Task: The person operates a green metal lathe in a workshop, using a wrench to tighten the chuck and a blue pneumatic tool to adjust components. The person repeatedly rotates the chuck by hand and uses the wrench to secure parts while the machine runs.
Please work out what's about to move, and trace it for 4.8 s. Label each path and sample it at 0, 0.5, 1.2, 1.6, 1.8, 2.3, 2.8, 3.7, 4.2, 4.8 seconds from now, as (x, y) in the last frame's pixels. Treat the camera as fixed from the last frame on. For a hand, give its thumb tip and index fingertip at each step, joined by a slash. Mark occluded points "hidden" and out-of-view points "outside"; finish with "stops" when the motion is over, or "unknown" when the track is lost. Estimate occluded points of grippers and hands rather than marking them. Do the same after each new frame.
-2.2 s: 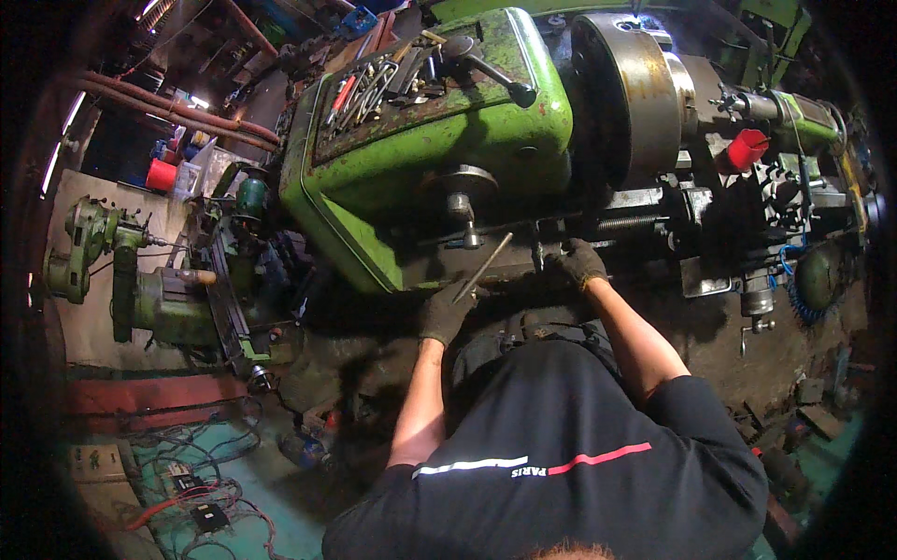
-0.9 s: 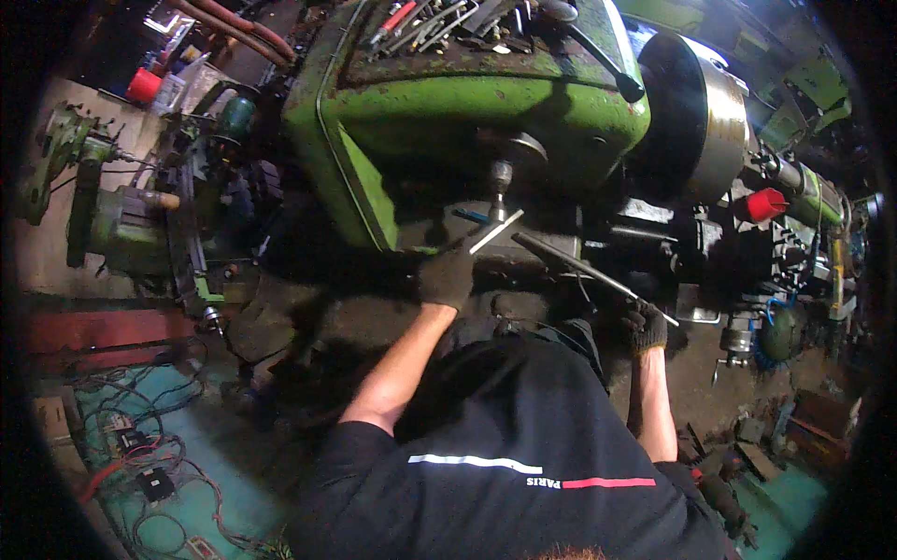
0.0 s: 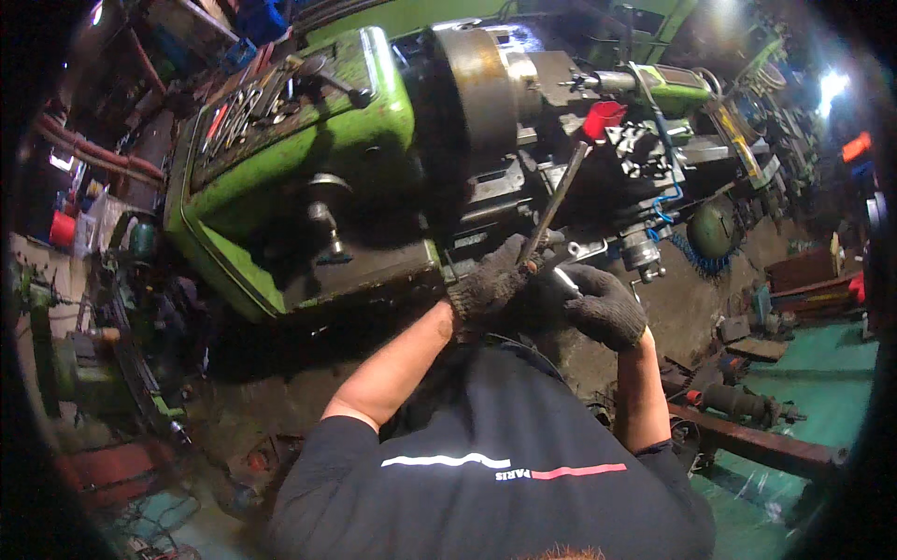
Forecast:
small T-handle chuck key: (552, 210) (572, 207) (604, 233) (625, 264) (587, 258) (467, 218) (422, 200) (406, 190) (398, 203) (477, 128)
long T-handle chuck wrench: (561, 277) (584, 291) (529, 282) (462, 237) (397, 239) (370, 235) (355, 241) (369, 251) (354, 259) (351, 263)
left hand: (538, 254)/(548, 248) (574, 266)/(566, 259) (522, 245)/(534, 235) (437, 202)/(440, 205) (363, 195)/(379, 220) (363, 205)/(357, 205) (349, 241)/(340, 241) (373, 241)/(360, 240) (368, 251)/(355, 246) (355, 260)/(342, 255)
right hand: (568, 311)/(553, 278) (612, 277)/(617, 252) (610, 272)/(611, 252) (623, 286)/(621, 278) (591, 281)/(589, 273) (474, 251)/(478, 227) (436, 222)/(438, 205) (433, 213)/(427, 187) (426, 220)/(421, 201) (465, 168)/(453, 148)

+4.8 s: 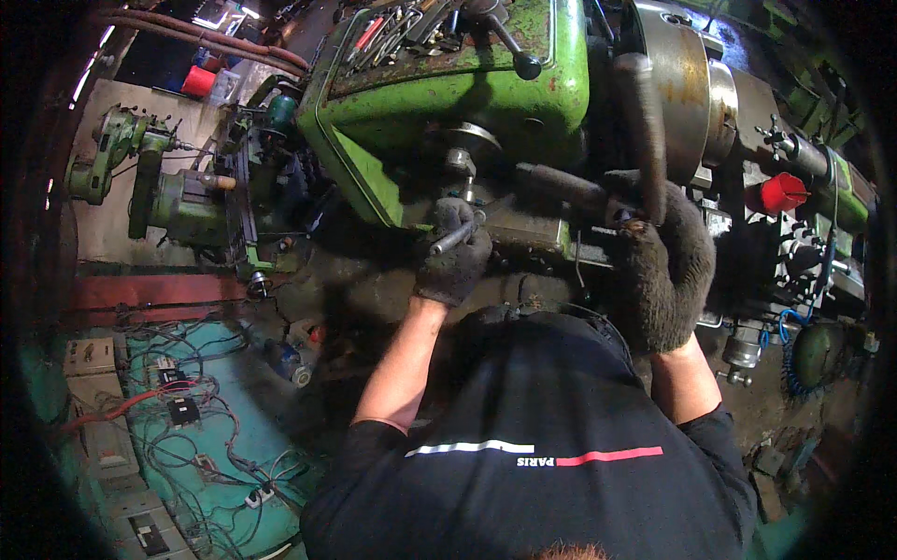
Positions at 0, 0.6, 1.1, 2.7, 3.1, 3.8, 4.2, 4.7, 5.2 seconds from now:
small T-handle chuck key: (645, 175) (526, 196) (541, 209) (577, 208) (612, 167) (524, 237) (529, 228) (502, 222) hidden
long T-handle chuck wrench: (469, 228) (470, 229) (472, 241) (486, 257) (454, 252) (400, 302) (393, 311) (435, 283) (648, 231)
left hand: (475, 226)/(463, 217) (483, 219)/(471, 215) (480, 225)/(464, 216) (497, 247)/(488, 251) (456, 256)/(444, 243) (395, 297)/(393, 302) (393, 307)/(390, 310) (413, 280)/(414, 279) (635, 225)/(647, 171)
right hand: (611, 218)/(610, 182) (550, 228)/(554, 206) (568, 232)/(568, 208) (595, 245)/(594, 221) (612, 197)/(615, 187) (528, 243)/(536, 230) (524, 226)/(524, 215) (540, 248)/(538, 215) (669, 321)/(680, 305)

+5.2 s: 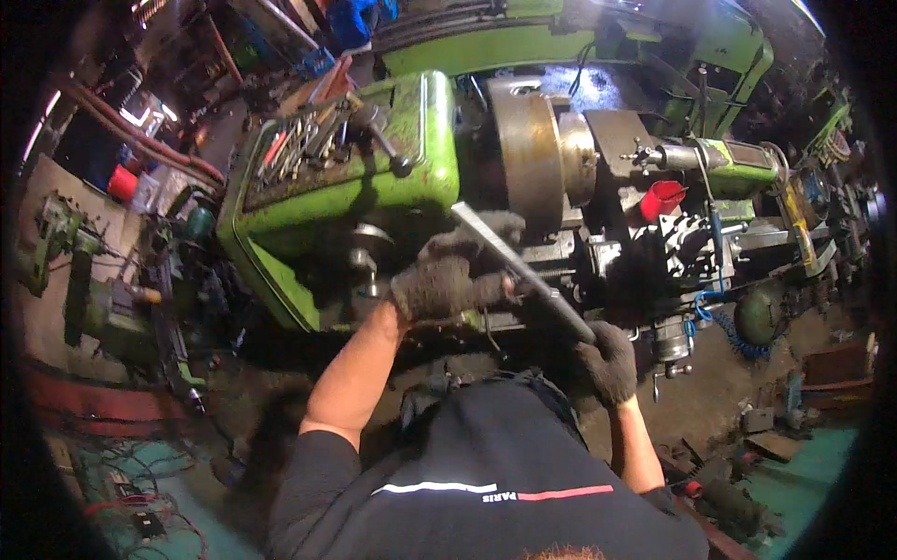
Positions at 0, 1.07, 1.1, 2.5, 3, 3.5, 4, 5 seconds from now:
long T-handle chuck wrench: (530, 277) (666, 168) (665, 165) (588, 76) (561, 35) (568, 70) (547, 69) (571, 128)
round steel lathe chuck: (528, 154) (534, 152) (530, 152) (529, 148) (527, 129) (522, 147) (500, 150) (529, 173)
left hand: (510, 274)/(511, 228) (573, 122)/(561, 112) (573, 124)/(562, 111) (557, 149)/(531, 120) (557, 156)/(535, 131) (557, 158)/(538, 132) (563, 178)/(543, 146) (546, 65)/(540, 57)
right hand: (578, 346)/(585, 330) (704, 261)/(708, 250) (704, 256)/(708, 243) (644, 126)/(650, 116) (615, 58)/(625, 56) (602, 110)/(606, 88) (590, 139)/(598, 125) (589, 237)/(592, 241)

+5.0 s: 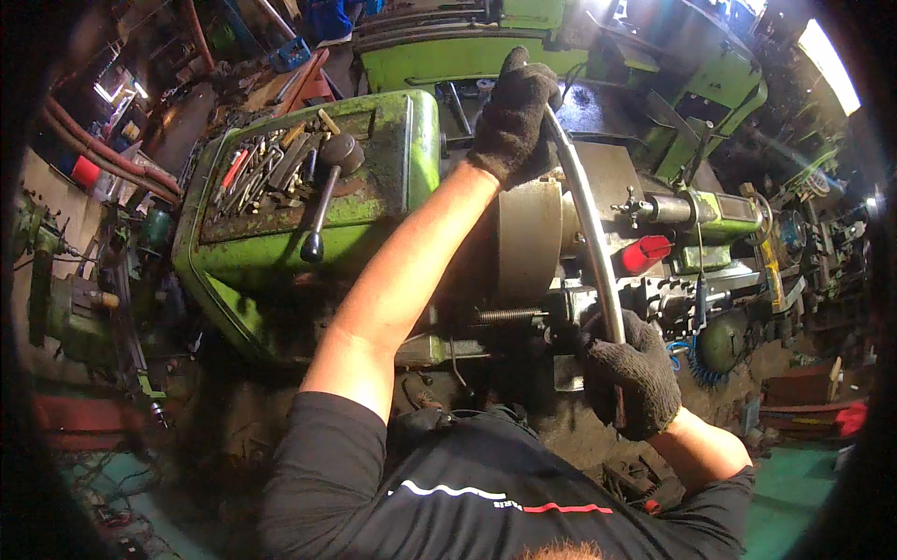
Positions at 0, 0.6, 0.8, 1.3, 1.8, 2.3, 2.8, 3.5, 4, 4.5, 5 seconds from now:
long T-handle chuck wrench: (584, 210) (575, 223) (577, 212) (593, 237) (571, 232) (575, 249) (738, 259) (743, 281) (687, 246) (612, 220) (582, 209)
round steel lathe chuck: (527, 235) (527, 235) (527, 235) (527, 235) (527, 235) (527, 235) (521, 206) (514, 194) (517, 196) (523, 198) (521, 208)
left hand: (560, 117)/(556, 106) (538, 123)/(536, 118) (538, 122)/(534, 116) (574, 147)/(572, 138) (570, 149)/(561, 143) (571, 145)/(562, 142) (583, 216)/(569, 171) (594, 258)/(579, 220) (578, 209)/(579, 174) (576, 220)/(576, 197) (549, 277)/(506, 244)
right hand: (589, 347)/(587, 340) (586, 340)/(580, 334) (592, 339)/(581, 321) (592, 361)/(587, 352) (565, 391)/(565, 388) (566, 376)/(564, 363) (672, 366)/(671, 351) (701, 405)/(704, 384) (707, 365)/(714, 345) (693, 304)/(698, 284) (665, 275)/(671, 257)

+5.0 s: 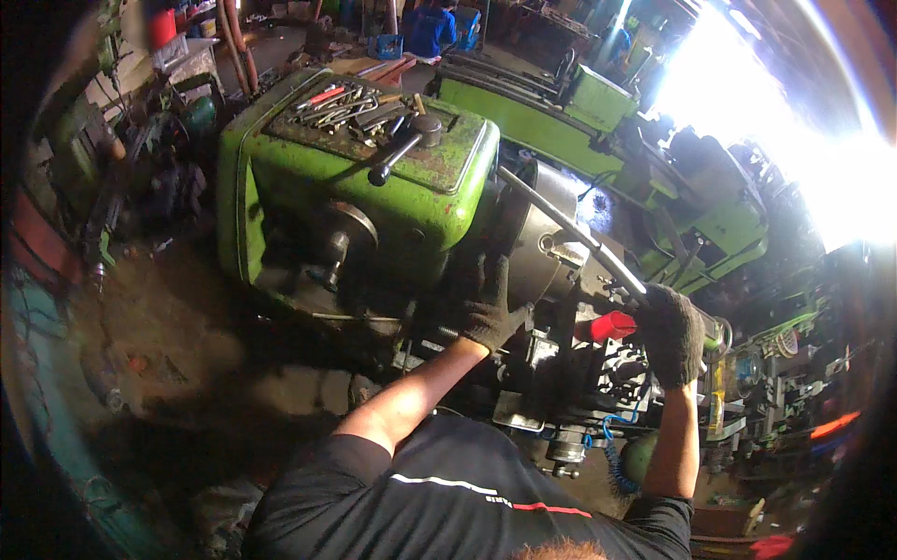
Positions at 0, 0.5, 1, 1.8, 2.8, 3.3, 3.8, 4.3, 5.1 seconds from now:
long T-handle chuck wrench: (589, 241) (593, 212) (583, 208) (623, 181) (628, 172) (629, 170) (618, 178) (680, 145) (708, 406)
round steel lathe chuck: (533, 241) (540, 237) (546, 234) (537, 238) (537, 238) (537, 238) (537, 238) (541, 218) (527, 227)
left hand: (532, 307)/(512, 261) (535, 299)/(516, 246) (550, 288)/(522, 228) (569, 155)/(556, 144) (573, 142)/(566, 133) (573, 140)/(569, 135) (575, 153)/(569, 150) (592, 245)/(596, 213) (547, 328)/(559, 280)
right hand: (637, 308)/(644, 299) (651, 268)/(654, 257) (649, 230)/(652, 222) (679, 231)/(690, 230) (677, 218)/(694, 238) (676, 217)/(692, 237) (654, 223)/(670, 224) (689, 223)/(698, 229) (663, 459)/(665, 453)

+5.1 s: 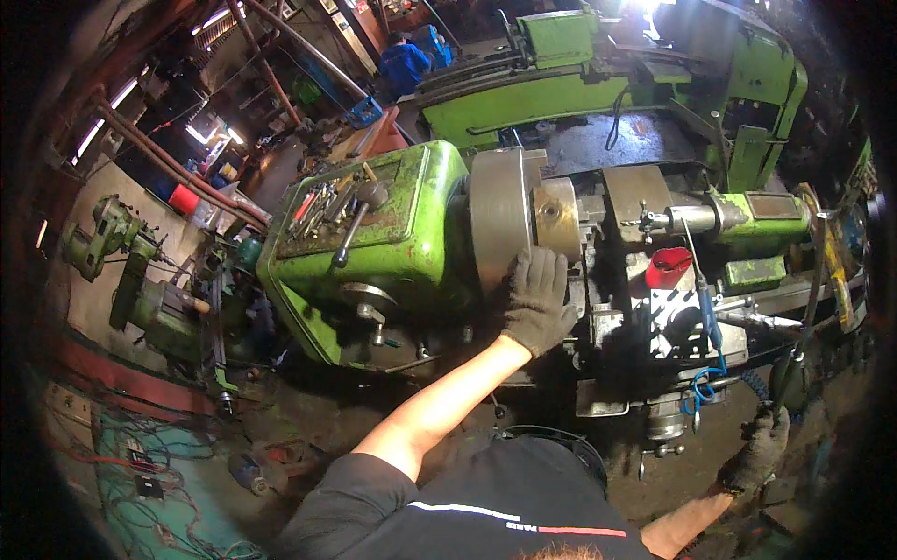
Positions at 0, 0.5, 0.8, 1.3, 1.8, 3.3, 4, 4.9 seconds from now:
long T-handle chuck wrench: (809, 322) (704, 315) (664, 330) (573, 356) (393, 405) (431, 388) (431, 382) (404, 386)
left hand: (574, 311)/(558, 259) (563, 255)/(548, 208) (556, 258)/(539, 202) (428, 311)/(416, 288) (390, 434)/(380, 426) (445, 382)/(453, 384) (447, 378)/(448, 376) (416, 367)/(427, 364)
right hand: (766, 413)/(771, 403) (718, 408)/(726, 393) (694, 401)/(710, 388) (638, 404)/(652, 383) (392, 405)/(392, 392) (608, 524)/(612, 522) (610, 514)/(612, 515) (630, 472)/(637, 469)

